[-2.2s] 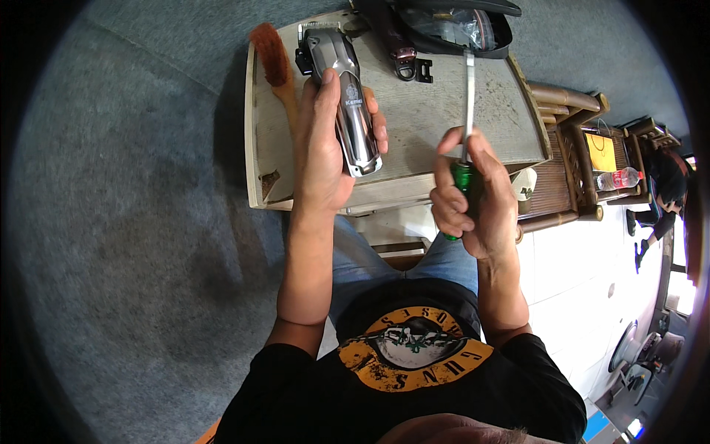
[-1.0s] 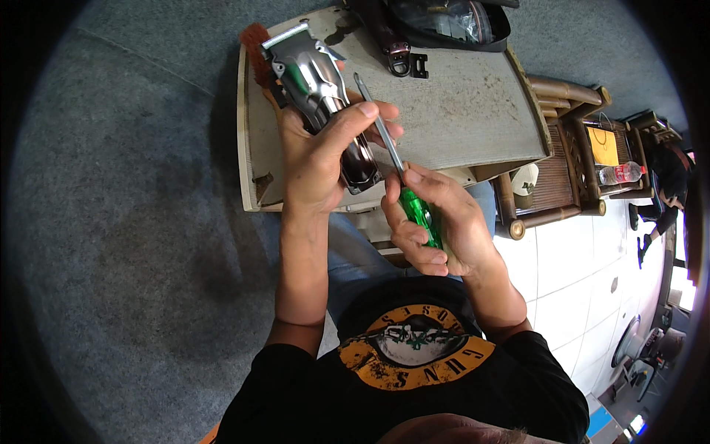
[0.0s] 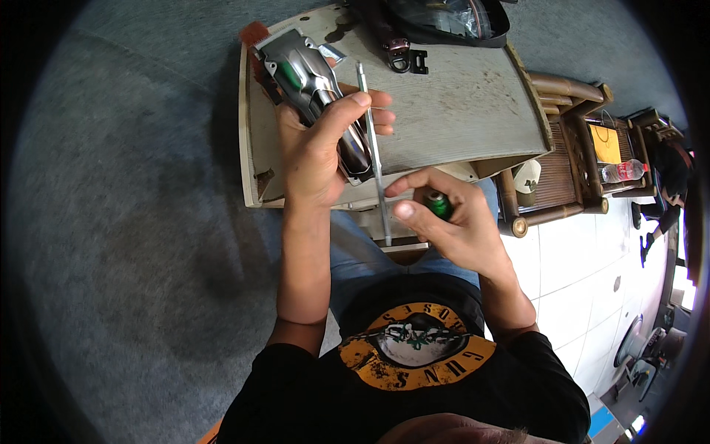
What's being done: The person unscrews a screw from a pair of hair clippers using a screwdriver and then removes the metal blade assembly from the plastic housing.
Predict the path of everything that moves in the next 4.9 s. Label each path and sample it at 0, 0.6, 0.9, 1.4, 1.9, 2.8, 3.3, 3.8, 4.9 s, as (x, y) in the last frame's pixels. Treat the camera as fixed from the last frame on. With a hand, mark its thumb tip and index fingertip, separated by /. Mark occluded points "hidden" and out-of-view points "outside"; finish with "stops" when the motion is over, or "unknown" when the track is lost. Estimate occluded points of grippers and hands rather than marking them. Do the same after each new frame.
silver and black hair clipper: (316, 102) (325, 104) (329, 101) (331, 98) (331, 96) (339, 97) (345, 99) (359, 104) (326, 100)
metal screwdriver shaft: (375, 153) (462, 180) (488, 185) (467, 199) (457, 201) (501, 195) (481, 183) (469, 179) (440, 134)
green screwdriver handle: (439, 208) (470, 207) (504, 210) (485, 223) (478, 226) (485, 228) (469, 217) hidden hidden
left hand: (358, 95)/(339, 59) (318, 72)/(344, 61) (291, 76)/(337, 67) (293, 76)/(341, 70) (295, 74)/(341, 71) (304, 68)/(361, 93) (321, 75)/(344, 76) (350, 88)/(355, 69) (326, 90)/(323, 78)
right hand: (395, 205)/(397, 200) (427, 197)/(431, 206) (483, 177)/(474, 178) (449, 195)/(440, 178) (437, 197)/(423, 176) (533, 220)/(475, 197) (476, 181)/(471, 164) (441, 164)/(454, 166) (392, 122)/(394, 129)

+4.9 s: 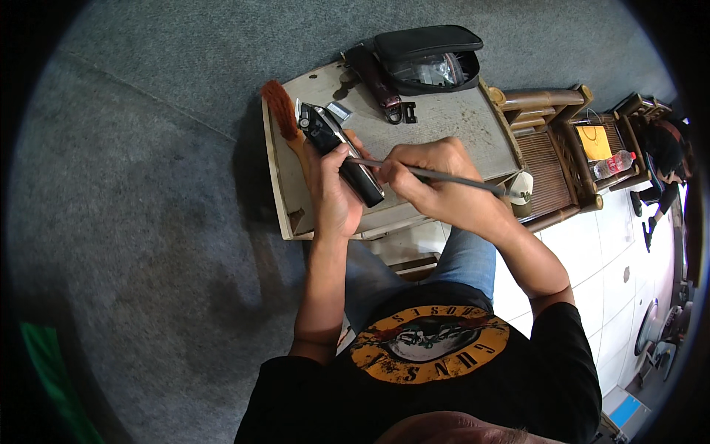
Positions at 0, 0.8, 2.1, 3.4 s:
silver and black hair clipper: (341, 152) (334, 154) (324, 152) (323, 154)
metal screwdriver shaft: (427, 173) (413, 211) (381, 224) (364, 229)
left hand: (340, 145)/(335, 133) (327, 152)/(333, 126) (324, 149)/(332, 138) (326, 146)/(329, 136)
right hand: (392, 168)/(393, 172) (386, 196)/(388, 192) (364, 208)/(382, 203) (349, 203)/(368, 202)

